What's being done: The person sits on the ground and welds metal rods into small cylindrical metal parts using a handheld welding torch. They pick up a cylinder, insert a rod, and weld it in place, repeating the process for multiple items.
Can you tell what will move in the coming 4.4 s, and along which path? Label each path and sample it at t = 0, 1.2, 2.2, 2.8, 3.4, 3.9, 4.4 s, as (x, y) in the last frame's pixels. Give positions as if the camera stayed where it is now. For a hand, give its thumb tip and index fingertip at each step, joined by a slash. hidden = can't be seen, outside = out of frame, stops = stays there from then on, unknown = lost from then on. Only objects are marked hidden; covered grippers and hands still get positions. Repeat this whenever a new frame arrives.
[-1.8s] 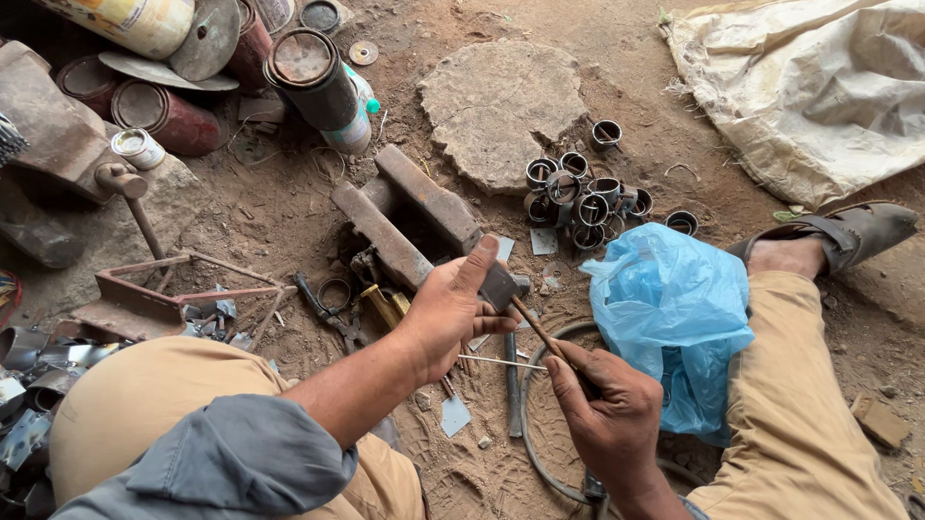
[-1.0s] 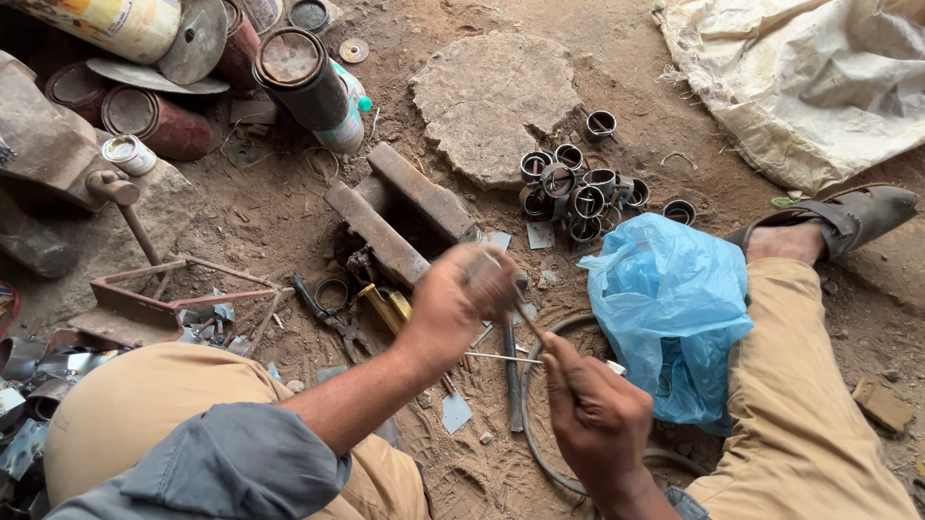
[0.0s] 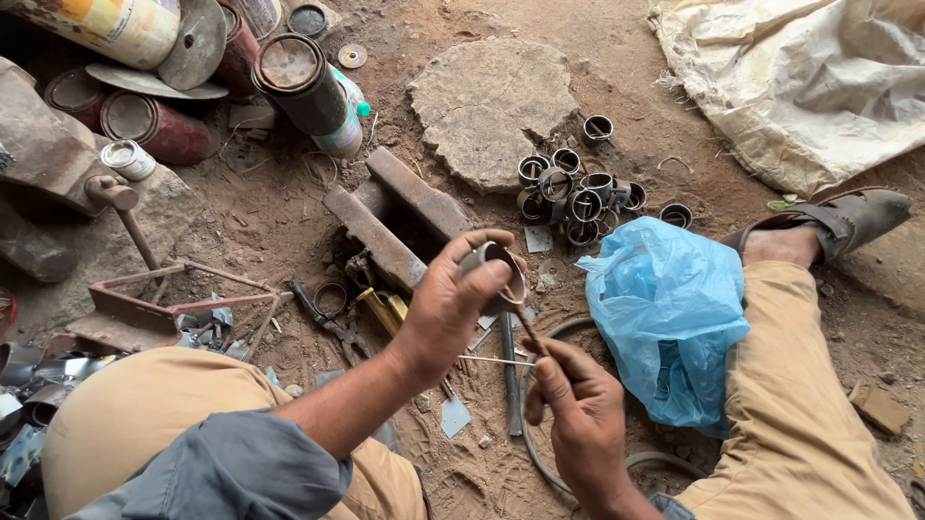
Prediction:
short steel cylinder: (496, 276) (502, 319) (506, 326) (504, 326) (508, 331) (504, 331) (503, 311)
rusty metal rod: (535, 341) (496, 387) (503, 379) (505, 373) (506, 378) (505, 380) (503, 367)
left hand: (495, 265)/(508, 243) (477, 250)/(528, 292) (490, 273)/(531, 301) (473, 267)/(527, 298) (477, 271)/(531, 302) (471, 276)/(525, 303) (468, 260)/(515, 283)
right hand: (543, 367)/(524, 346) (498, 416)/(479, 416) (520, 380)/(505, 411) (521, 384)/(503, 416) (522, 389)/(506, 419) (522, 383)/(506, 418) (517, 379)/(506, 411)

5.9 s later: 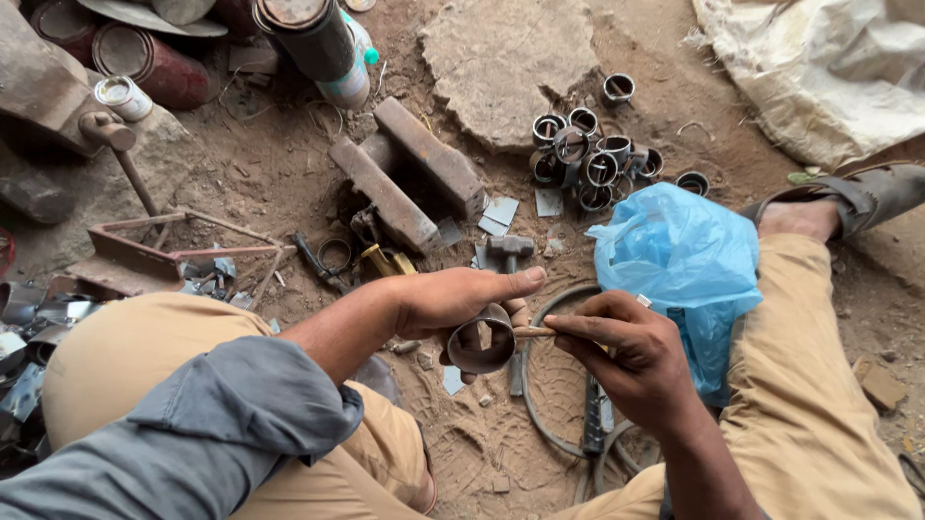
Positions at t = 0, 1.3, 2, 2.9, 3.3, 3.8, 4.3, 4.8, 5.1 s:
short steel cylinder: (481, 341) (510, 287) (522, 261) (539, 282) (539, 294) (550, 355) (555, 372) stops
rusty metal rod: (538, 332) (513, 277) (522, 222) (543, 235) (549, 245) (575, 312) (580, 334) stops
thin silver metal ring: hidden hidden hidden (540, 305) (536, 307) (541, 356) (542, 371) stops
left hand: (535, 275)/(517, 345) (521, 230)/(541, 262) (509, 196)/(534, 223) (532, 217)/(557, 242) (535, 228)/(559, 257) (567, 292)/(585, 325) (576, 304)/(596, 347) (578, 300)/(595, 354) (575, 297)/(601, 358)
right hand: (562, 347)/(552, 318) (678, 293)/(669, 293) (666, 341)/(676, 338) (566, 312)/(570, 298) (570, 304)/(585, 275) (619, 283)/(617, 253) (639, 303)/(636, 281) (639, 295)/(638, 276) (632, 299)/(633, 279)

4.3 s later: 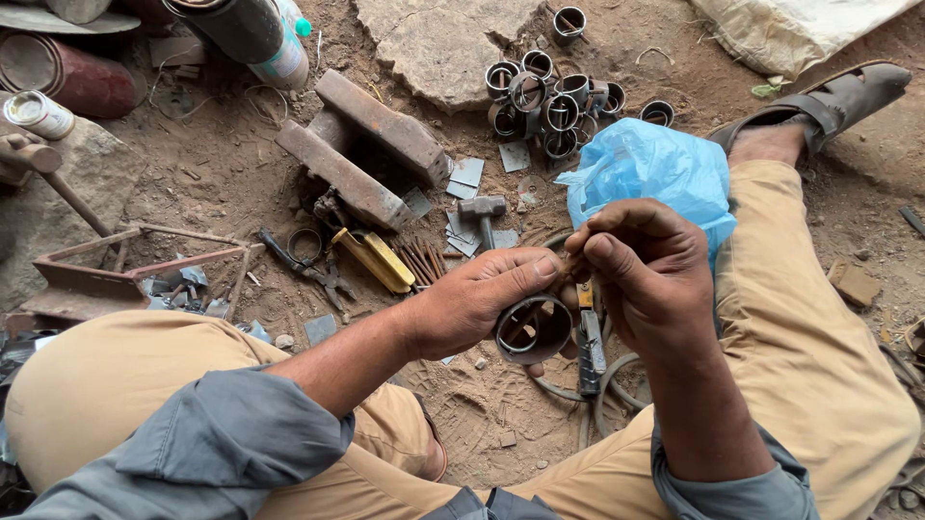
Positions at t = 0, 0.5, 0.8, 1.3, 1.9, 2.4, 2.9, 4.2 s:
short steel cylinder: (533, 328) (531, 326) (531, 327) (530, 333) (533, 334) (533, 319) (528, 310) (524, 317)
rusty metal rod: (552, 286) (551, 283) (552, 285) (551, 291) (544, 297) (551, 271) (549, 262) (544, 262)
left hand: (544, 257)/(571, 296) (546, 253)/(570, 303) (542, 250)/(577, 306) (537, 249)/(576, 296) (546, 265)/(580, 292) (552, 307)/(564, 290) (544, 271)/(552, 283) (543, 278)/(538, 300)
right hand: (606, 245)/(601, 224) (605, 237)/(602, 218) (599, 242)/(597, 222) (587, 249)/(585, 229) (577, 242)/(570, 230) (582, 228)/(576, 219) (581, 225)/(576, 214) (570, 227)/(566, 221)

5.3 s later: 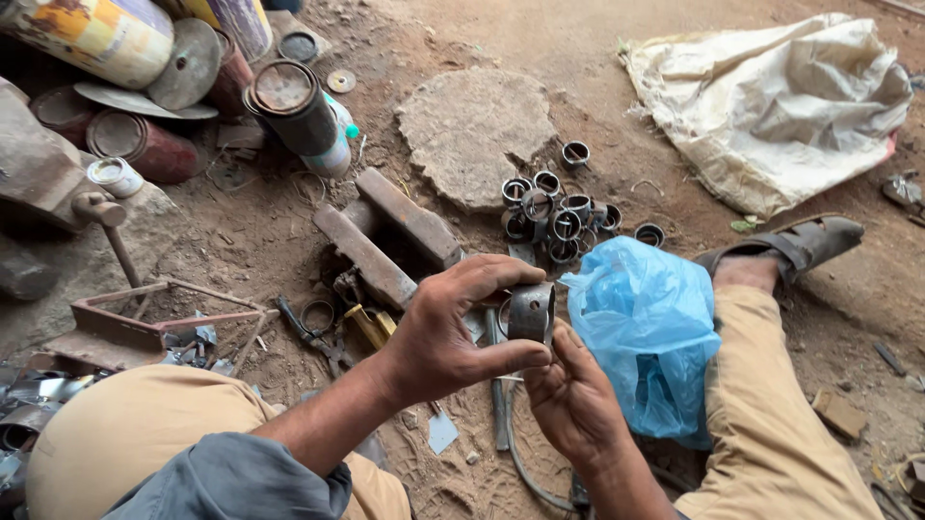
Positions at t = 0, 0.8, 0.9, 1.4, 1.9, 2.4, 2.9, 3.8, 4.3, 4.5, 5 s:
short steel cylinder: (530, 315) (473, 307) (474, 307) (476, 310) (472, 315) (477, 315) (476, 312) (484, 319) (487, 329) (477, 311) (482, 319)
rusty metal rod: (546, 329) (498, 336) stops
thin silver metal ring: (507, 316) (479, 329) (479, 328) (481, 327) (475, 334) (480, 333) (478, 331) (482, 332) (484, 332) (474, 319) (479, 327)
left hand: (542, 360)/(537, 277) (409, 246)/(492, 277) (410, 245)/(492, 278) (416, 245)/(495, 281) (416, 251)/(494, 285) (419, 251)/(499, 286) (415, 245)/(497, 285) (429, 254)/(504, 293) (436, 265)/(507, 302) (425, 251)/(498, 289) (431, 254)/(504, 289)
right hand: (565, 333)/(543, 325) (521, 380)/(514, 365) (521, 380)/(513, 365) (527, 375)/(513, 362) (514, 378)/(504, 365) (509, 370)/(496, 363) (509, 372)/(489, 381) (508, 364)/(487, 383) (513, 359)/(495, 381) (507, 368)/(490, 369) (517, 362)/(510, 397)

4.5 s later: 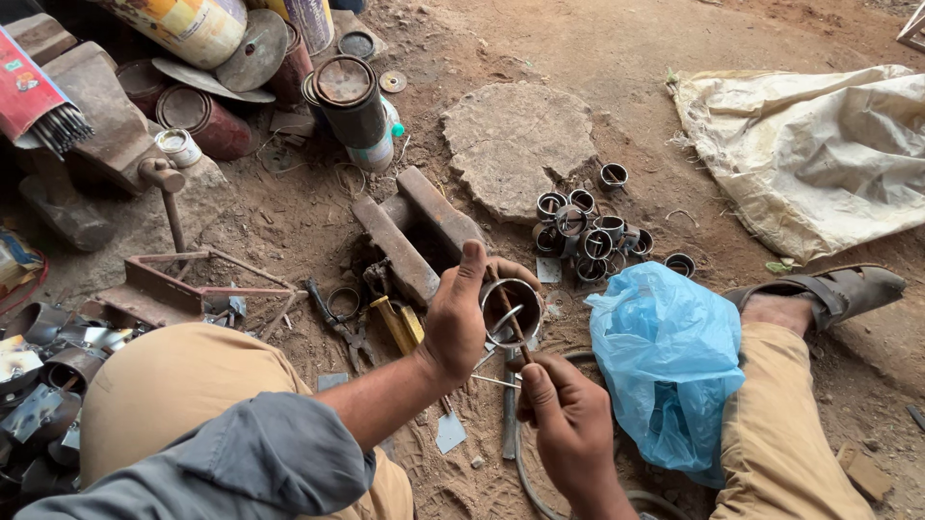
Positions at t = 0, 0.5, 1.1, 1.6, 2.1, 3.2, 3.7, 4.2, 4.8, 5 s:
short steel cylinder: (510, 312) (515, 320) (504, 300) (409, 243) (395, 242) (403, 254) (554, 303) (551, 347) (483, 253) (405, 232)
rusty metal rod: (520, 337) (521, 341) (521, 318) (409, 246) (395, 243) hidden (551, 299) (549, 343) (484, 251) (405, 229)
thin silver metal ring: (506, 319) (510, 327) hidden hidden hidden hidden (549, 311) (556, 349) hidden hidden
left hand: (469, 247)/(532, 294) (474, 251)/(537, 295) (516, 309)/(520, 272) (438, 233)/(404, 215) (422, 235)/(387, 223) (434, 266)/(407, 237) (546, 355)/(583, 269) (542, 406)/(577, 312) (502, 272)/(499, 253) (434, 222)/(415, 233)
right hand: (531, 372)/(513, 372) (541, 369)/(530, 402) (545, 355)/(526, 351) (560, 352)/(549, 334) (542, 353)/(530, 338) (532, 356)/(526, 345) (607, 345)/(617, 299) (606, 369)/(600, 346) (582, 344)/(575, 326) (586, 339)/(580, 322)

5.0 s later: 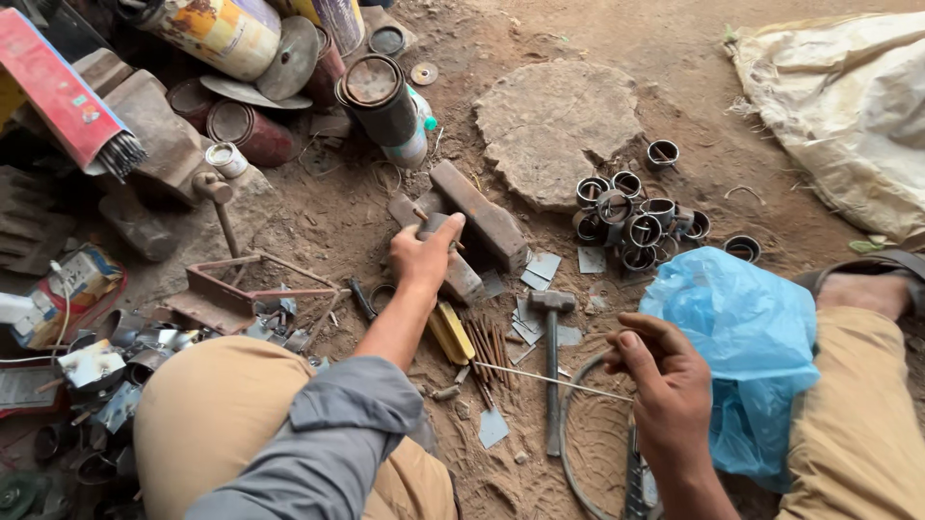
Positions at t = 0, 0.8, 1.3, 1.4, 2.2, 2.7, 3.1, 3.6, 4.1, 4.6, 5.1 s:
short steel cylinder: (437, 230) (452, 242) (601, 338) (604, 351) (591, 340) (519, 307) (492, 262) (504, 260) (551, 290) (564, 304) (563, 306)
rusty metal rod: (437, 227) (450, 241) (590, 331) (589, 341) (580, 338) (529, 301) (518, 282) (504, 259) (550, 289) (568, 301) (566, 302)
thin silver metal ring: hidden hidden (596, 346) (603, 358) (587, 341) (546, 306) (520, 286) (496, 265) (540, 288) (549, 303) (548, 305)
left hand: (465, 218)/(447, 229) (481, 242)/(452, 234) (589, 397)/(624, 296) (590, 415)/(628, 311) (595, 406)/(616, 306) (430, 246)/(421, 181) (426, 233)/(416, 173) (424, 269)/(425, 234) (508, 298)/(508, 282) (521, 306)/(524, 292) (524, 299)/(515, 302)
right hand: (628, 338)/(621, 319) (629, 340)/(624, 319) (630, 364)/(637, 318) (630, 366)/(632, 330) (643, 349)/(623, 322) (525, 302)/(533, 284) (484, 263)/(486, 244) (517, 262)/(526, 247) (568, 309)/(580, 279) (579, 325)/(593, 292) (578, 325)/(589, 293)

